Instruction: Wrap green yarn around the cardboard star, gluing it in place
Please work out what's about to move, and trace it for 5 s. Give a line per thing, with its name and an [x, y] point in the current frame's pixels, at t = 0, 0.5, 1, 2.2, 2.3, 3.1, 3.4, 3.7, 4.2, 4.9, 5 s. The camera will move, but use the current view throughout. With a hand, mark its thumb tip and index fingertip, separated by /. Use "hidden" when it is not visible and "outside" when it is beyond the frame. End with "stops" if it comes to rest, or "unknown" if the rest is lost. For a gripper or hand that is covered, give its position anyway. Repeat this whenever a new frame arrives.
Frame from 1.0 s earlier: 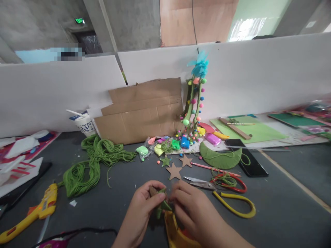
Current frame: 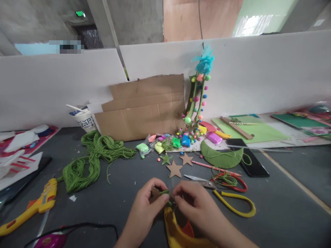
cardboard star partly wrapped in green yarn: [160, 196] [164, 204] [169, 214] [169, 212] [169, 211] [172, 210] [165, 201] [166, 200] [166, 198] [169, 204] [169, 206]
length of green yarn: [171, 196] [174, 201] [175, 208] [174, 208] [174, 208] [176, 202] [173, 195] [174, 196] [173, 194] [176, 201] [176, 201]
left hand: [168, 196]/[167, 194] [172, 207]/[171, 204] [176, 220]/[175, 214] [183, 220]/[177, 216] [184, 221]/[178, 215] [179, 209]/[176, 204] [170, 196]/[168, 192] [172, 193]/[169, 189] [172, 193]/[169, 190] [177, 204]/[179, 204] [179, 208]/[181, 208]
right hand: [177, 199]/[173, 203] [179, 198]/[175, 202] [177, 201]/[175, 207] [177, 204]/[176, 208] [178, 204]/[176, 208] [180, 197]/[178, 199] [179, 199]/[171, 201] [181, 198]/[178, 205] [179, 197]/[174, 200] [180, 200]/[181, 206] [180, 200]/[181, 205]

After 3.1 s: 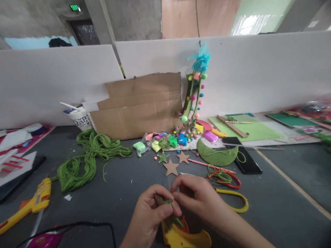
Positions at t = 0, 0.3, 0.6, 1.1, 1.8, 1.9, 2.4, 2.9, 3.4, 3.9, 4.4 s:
cardboard star partly wrapped in green yarn: [167, 207] [160, 199] [161, 197] [162, 196] [164, 202] [165, 204] [167, 207] [163, 200] [161, 198] [163, 200] [167, 206]
length of green yarn: [171, 200] [168, 193] [169, 194] [169, 192] [171, 198] [171, 199] [175, 204] [171, 196] [170, 196] [173, 198] [173, 202]
left hand: [173, 206]/[171, 201] [165, 193]/[163, 190] [167, 191]/[164, 187] [167, 190]/[164, 188] [173, 201]/[174, 201] [175, 205]/[176, 205] [176, 209]/[176, 208] [169, 199]/[166, 195] [168, 192]/[166, 190] [170, 199]/[172, 199] [175, 210]/[179, 209]
right hand: [175, 194]/[173, 197] [174, 196]/[166, 199] [176, 195]/[173, 202] [174, 194]/[169, 198] [176, 197]/[177, 203] [175, 197]/[176, 202] [173, 198]/[180, 197] [172, 198]/[173, 200] [175, 197]/[173, 203] [183, 203]/[183, 208] [179, 200]/[177, 203]

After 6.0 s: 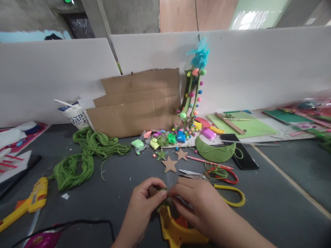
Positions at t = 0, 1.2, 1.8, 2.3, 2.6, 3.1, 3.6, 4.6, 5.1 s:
cardboard star partly wrapped in green yarn: [160, 196] [167, 211] [164, 207] [162, 206] [163, 206] [158, 203] [159, 202] [160, 196] [158, 194]
length of green yarn: [169, 195] [174, 208] [171, 203] [172, 197] [170, 196] [168, 195] [170, 192] [167, 188] [163, 186]
left hand: [167, 191]/[166, 191] [174, 215]/[171, 203] [171, 207]/[170, 204] [167, 202]/[172, 202] [166, 201]/[174, 201] [165, 197]/[168, 198] [166, 196]/[169, 197] [164, 190]/[161, 188] [162, 187]/[159, 185]
right hand: [174, 198]/[172, 202] [170, 206]/[175, 201] [172, 204]/[176, 202] [175, 194]/[175, 198] [171, 195]/[175, 201] [173, 192]/[171, 194] [173, 190]/[173, 194] [171, 190]/[165, 189] [175, 194]/[162, 190]

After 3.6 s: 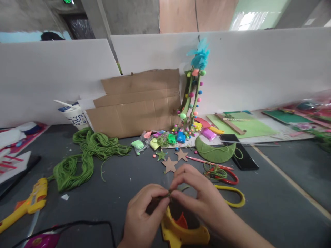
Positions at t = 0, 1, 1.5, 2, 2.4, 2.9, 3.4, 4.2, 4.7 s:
yellow hot glue gun: [179, 234] [179, 234] [179, 234] [179, 234] [179, 234] [168, 226] [217, 208] [206, 210] [205, 210]
cardboard star partly wrapped in green yarn: [160, 203] [160, 197] [158, 195] [161, 199] [155, 208] [152, 208] [143, 199] [157, 204] [159, 203]
length of green yarn: [170, 192] [167, 188] [163, 187] [169, 193] [172, 197] [189, 192] [180, 184] [195, 187] [196, 187]
left hand: [166, 196]/[170, 198] [165, 191]/[162, 188] [162, 188]/[159, 186] [163, 187]/[164, 187] [162, 192]/[162, 193] [158, 195]/[154, 193] [153, 183]/[146, 183] [166, 192]/[159, 194] [167, 191]/[162, 194]
right hand: [174, 190]/[174, 194] [172, 190]/[166, 190] [175, 195]/[163, 190] [177, 193]/[173, 199] [181, 200]/[176, 207] [178, 225]/[176, 223] [212, 231]/[203, 222] [199, 219]/[189, 202] [199, 220]/[190, 203]

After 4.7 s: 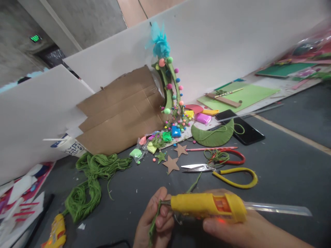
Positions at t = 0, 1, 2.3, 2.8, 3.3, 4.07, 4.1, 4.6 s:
yellow hot glue gun: [211, 207] [191, 245] [170, 236] stops
cardboard star partly wrapped in green yarn: [155, 218] [131, 207] [156, 217] hidden hidden [155, 215] [155, 215] [153, 210]
length of green yarn: [192, 187] [171, 183] [163, 211] [166, 220] [165, 222] [160, 211] stops
left hand: [161, 202]/[158, 206] [137, 194]/[133, 192] [156, 219]/[152, 220] unknown
right hand: [203, 222]/[195, 203] outside [170, 203]/[167, 211] [173, 216]/[167, 222] [171, 222]/[167, 226] [170, 213]/[168, 223] [169, 213]/[168, 223] [169, 211]/[166, 222]

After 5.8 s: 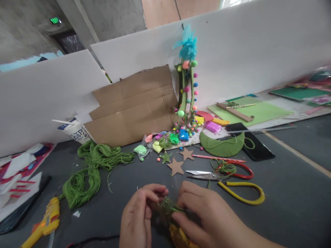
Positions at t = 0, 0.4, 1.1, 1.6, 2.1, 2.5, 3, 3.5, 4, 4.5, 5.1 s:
cardboard star partly wrapped in green yarn: [166, 208] [167, 209] [164, 212] [164, 211] [172, 228] [179, 233] [177, 230] [169, 216] [165, 211] [173, 225] [169, 217]
length of green yarn: [175, 208] [173, 208] [166, 208] [170, 205] [183, 215] [183, 224] [181, 219] [173, 204] [172, 202] [181, 218] [174, 203]
left hand: [149, 191]/[158, 201] [167, 204]/[166, 204] [163, 209]/[162, 205] [169, 205]/[165, 205] [182, 226]/[184, 228] [180, 231]/[185, 227] [178, 222]/[180, 221] [169, 203]/[166, 197] [169, 202]/[164, 199] [179, 223]/[178, 216] [171, 208]/[158, 204]
right hand: [178, 213]/[179, 220] [177, 211]/[179, 220] [178, 213]/[168, 215] [179, 211]/[174, 219] [187, 214]/[184, 221] [180, 216]/[183, 214] [182, 213]/[182, 212] [179, 203]/[177, 212] [178, 208]/[177, 215] [187, 213]/[187, 219] [175, 201]/[177, 201]

